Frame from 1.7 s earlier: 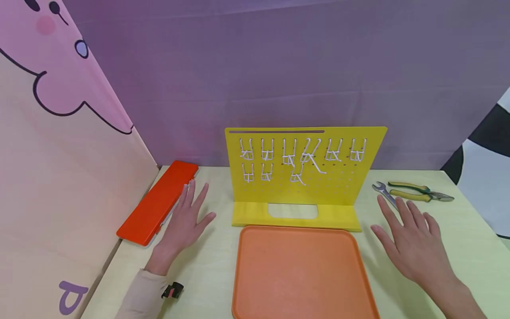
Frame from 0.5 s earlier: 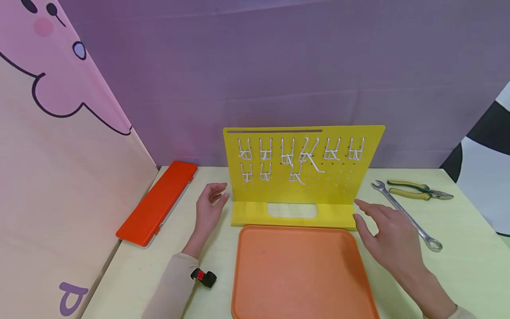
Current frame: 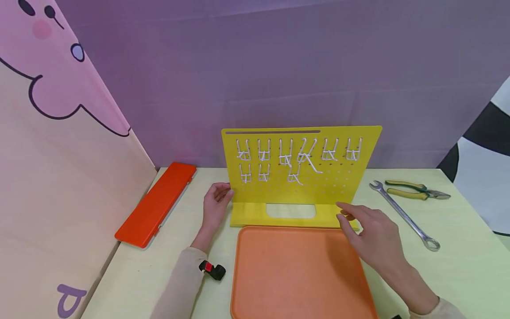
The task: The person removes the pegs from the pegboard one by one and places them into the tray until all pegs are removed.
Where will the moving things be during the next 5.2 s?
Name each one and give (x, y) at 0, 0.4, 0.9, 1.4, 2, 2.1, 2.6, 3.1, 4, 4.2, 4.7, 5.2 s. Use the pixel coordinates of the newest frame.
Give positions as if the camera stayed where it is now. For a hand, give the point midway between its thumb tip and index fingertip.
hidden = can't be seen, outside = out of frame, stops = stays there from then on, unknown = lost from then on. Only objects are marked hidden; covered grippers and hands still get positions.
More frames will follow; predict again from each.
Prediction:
white wire peg hook: (293, 176) (293, 176) (293, 176) (293, 176) (293, 177) (294, 177) (293, 178) (294, 178) (284, 203) (278, 210) (263, 230) (252, 242)
right hand: (345, 209) (349, 194) (322, 193) (308, 184) (305, 184) (305, 184) (305, 183) (302, 185) (296, 199) (289, 205) (273, 220) (261, 231)

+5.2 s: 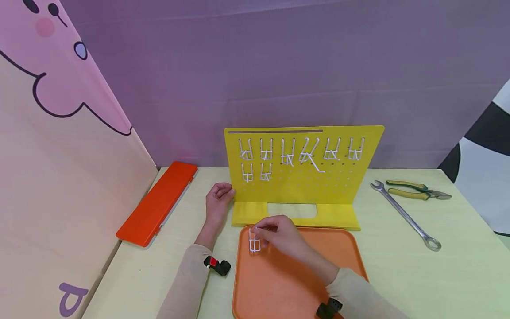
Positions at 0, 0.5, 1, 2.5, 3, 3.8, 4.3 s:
right hand: (263, 230) (257, 230) (258, 232) (265, 208) (275, 190) (276, 177) (275, 178)

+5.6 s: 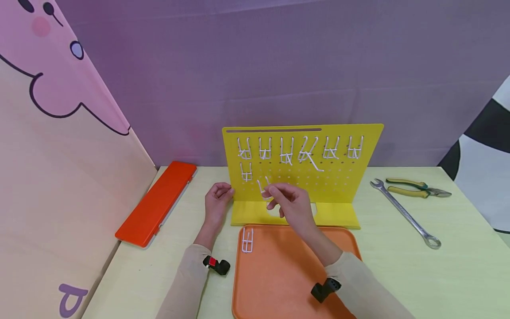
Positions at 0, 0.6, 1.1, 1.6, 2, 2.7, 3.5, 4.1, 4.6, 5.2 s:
white wire peg hook: (265, 187) (265, 199) (264, 214) (262, 231) (262, 237) (258, 242) stops
right hand: (277, 188) (277, 200) (276, 208) (272, 219) (271, 224) (266, 229) (266, 224) (268, 214) (265, 204) (266, 196)

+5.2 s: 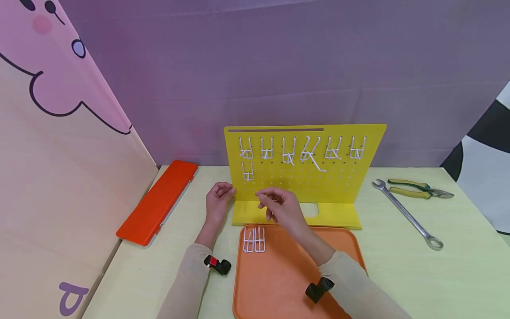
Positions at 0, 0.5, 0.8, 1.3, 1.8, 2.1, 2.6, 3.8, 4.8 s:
white wire peg hook: (248, 173) (248, 173) (248, 173) (247, 173) (247, 173) (247, 173) (250, 181) (265, 192) (276, 210)
right hand: (268, 196) (261, 184) (256, 180) (254, 179) (254, 180) (255, 181) (260, 184) (273, 195) (285, 204)

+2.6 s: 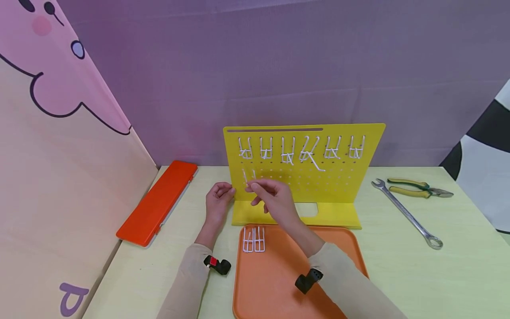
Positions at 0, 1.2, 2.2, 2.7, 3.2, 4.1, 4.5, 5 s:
white wire peg hook: (249, 181) (265, 192) (276, 210) (280, 221) (275, 232) (270, 241) stops
right hand: (259, 184) (272, 195) (285, 203) (287, 212) (283, 222) (277, 230) (276, 231) (280, 229)

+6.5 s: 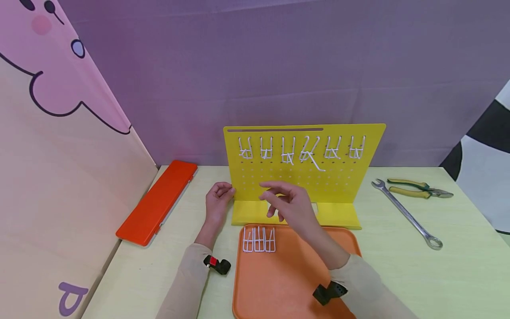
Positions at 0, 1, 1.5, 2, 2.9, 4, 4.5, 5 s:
white wire peg hook: (245, 151) (245, 151) (245, 151) (244, 147) (243, 149) (249, 174) (261, 197) (283, 215)
right hand: (271, 190) (252, 165) (247, 160) (245, 156) (248, 157) (256, 179) (270, 199) (293, 205)

